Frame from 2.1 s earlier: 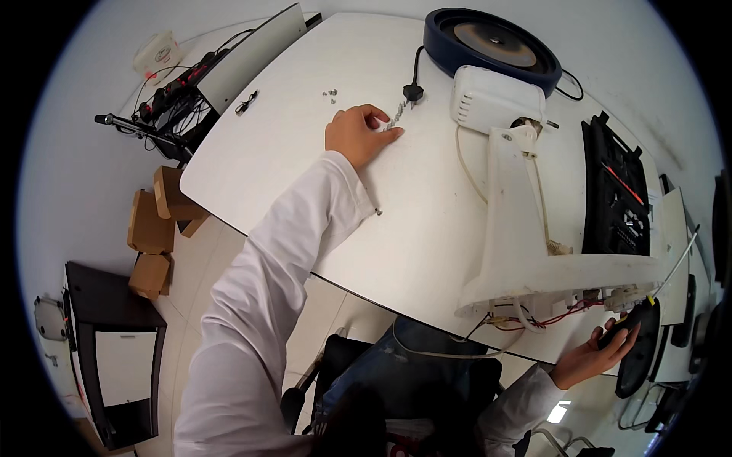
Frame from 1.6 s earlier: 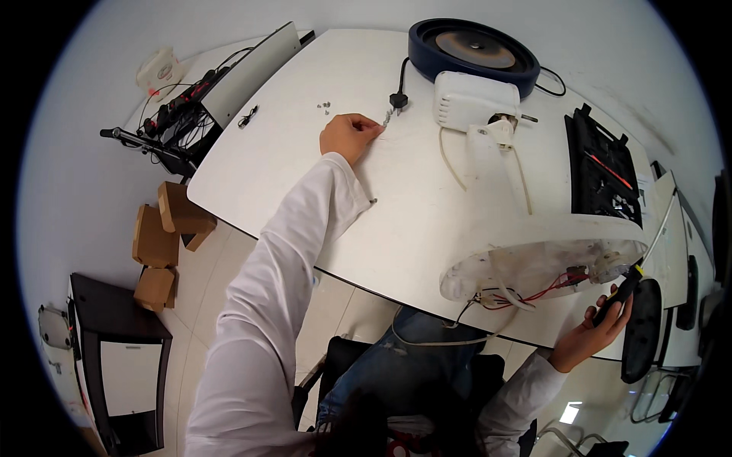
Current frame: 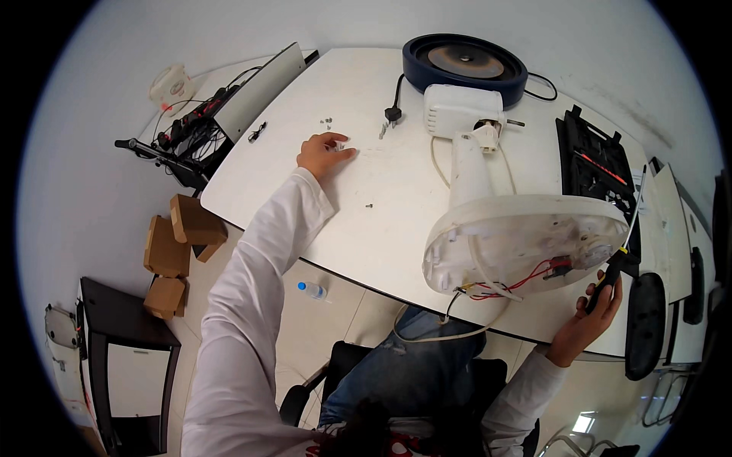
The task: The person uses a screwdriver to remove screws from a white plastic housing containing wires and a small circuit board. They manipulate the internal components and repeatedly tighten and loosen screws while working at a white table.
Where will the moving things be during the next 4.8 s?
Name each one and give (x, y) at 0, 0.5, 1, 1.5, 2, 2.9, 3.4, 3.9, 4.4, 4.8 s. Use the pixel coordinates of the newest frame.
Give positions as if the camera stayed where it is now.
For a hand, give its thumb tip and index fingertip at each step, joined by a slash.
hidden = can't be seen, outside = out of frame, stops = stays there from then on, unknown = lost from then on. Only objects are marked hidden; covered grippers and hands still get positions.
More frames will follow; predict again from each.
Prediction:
black and yellow screwdriver: (623, 251) (620, 251) (606, 271) (603, 273) (602, 275) (602, 274) (602, 275) (600, 276) (602, 287) (595, 300)
left hand: (352, 150)/(345, 139) (374, 149)/(376, 132) (384, 150)/(379, 127) (387, 152)/(379, 127) (392, 154)/(387, 125) (396, 150)/(395, 124) (396, 150)/(393, 125) (378, 112)/(376, 97) (388, 121)/(365, 120) (386, 126)/(375, 124)
right hand: (612, 286)/(617, 272) (609, 285)/(614, 270) (607, 285)/(612, 271) (607, 285)/(612, 271) (608, 285)/(611, 270) (607, 284)/(610, 270) (607, 284)/(610, 269) (605, 284)/(608, 270) (608, 291)/(611, 277) (607, 297)/(607, 283)

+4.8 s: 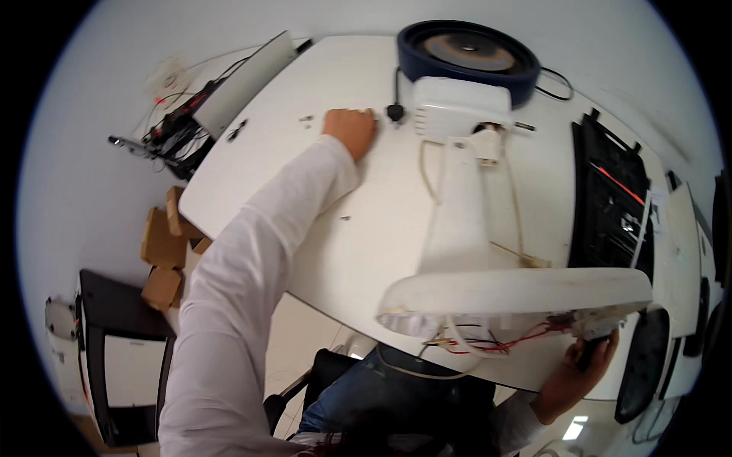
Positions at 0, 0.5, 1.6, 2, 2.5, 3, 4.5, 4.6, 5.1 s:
black and yellow screwdriver: (595, 343) (600, 314) (606, 294) (617, 297) (629, 305) (612, 337) (601, 315) (596, 318) (594, 315)
left hand: (374, 124)/(362, 122) (364, 125)/(351, 126) (332, 128)/(324, 124) (329, 130)/(329, 114) (296, 86)/(296, 83) (309, 126)/(308, 123) (331, 138)/(330, 136) (329, 137)/(327, 136) (327, 131)/(326, 127)
right hand: (608, 344)/(611, 323) (601, 338)/(604, 314) (593, 341)/(601, 315) (607, 344)/(609, 317) (610, 347)/(614, 322) (611, 350)/(621, 329) (607, 325)/(611, 303) (605, 324)/(608, 302) (600, 316)/(603, 296)

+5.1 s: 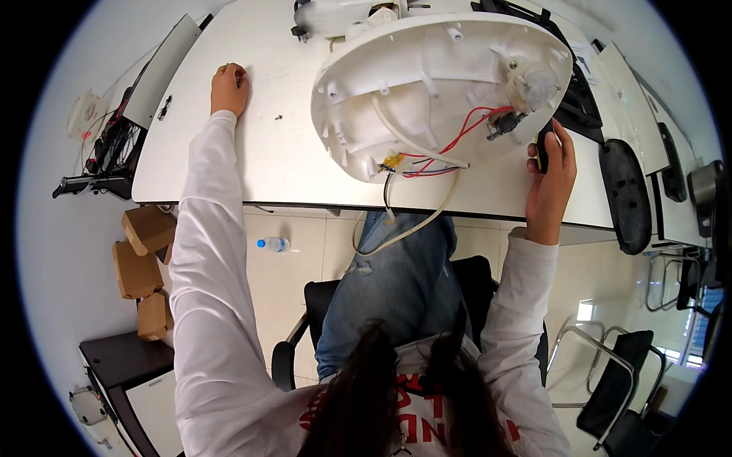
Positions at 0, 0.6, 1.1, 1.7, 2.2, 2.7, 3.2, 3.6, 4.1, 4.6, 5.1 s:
black and yellow screwdriver: (546, 137) (543, 141) (545, 132) (537, 136) (535, 135) (536, 78) (535, 102) (532, 115) (535, 125) (529, 141) (529, 146)
white plastic fan housing with wires: (435, 89) (435, 89) (435, 89) (435, 89) (434, 76) outside outside (399, 5) (411, 24) (413, 48) (416, 62)
white power cord: (398, 239) (398, 239) (398, 239) (398, 239) (398, 239) (372, 282) (364, 264) (327, 228) (319, 199) (318, 197) (317, 223)
left hand: (243, 75)/(241, 73) (245, 74)/(240, 75) (243, 74)/(233, 64) (312, 158)/(308, 127) (337, 142)/(344, 124) (279, 131)/(319, 105) (254, 147)/(300, 160) (231, 66)/(240, 82) (255, 90)/(241, 99) (265, 106)/(260, 103) (282, 121)/(294, 95)
right hand: (552, 133)/(548, 120) (550, 134)/(546, 120) (552, 131)/(552, 116) (516, 127)/(527, 112) (525, 123)/(520, 108) (543, 33)/(524, 33) (543, 51)/(524, 52) (545, 62)/(525, 57) (547, 76)/(528, 67) (540, 93)/(525, 82) (540, 104)/(524, 91)

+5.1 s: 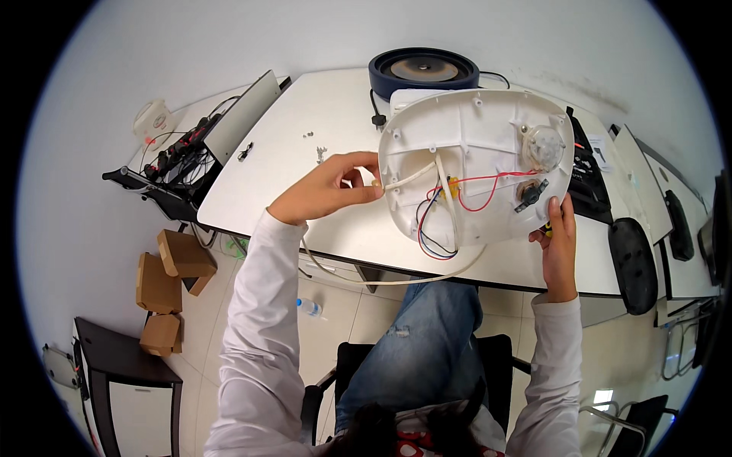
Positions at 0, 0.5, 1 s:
white plastic fan housing with wires: (474, 166) (475, 191) (477, 191)
white power cord: (377, 282) (380, 304) (382, 306)
left hand: (382, 195)/(388, 177) (391, 228)/(391, 215) (393, 227)/(393, 216)
right hand: (556, 197)/(546, 187) (547, 214)/(537, 205) (536, 235)/(537, 229)

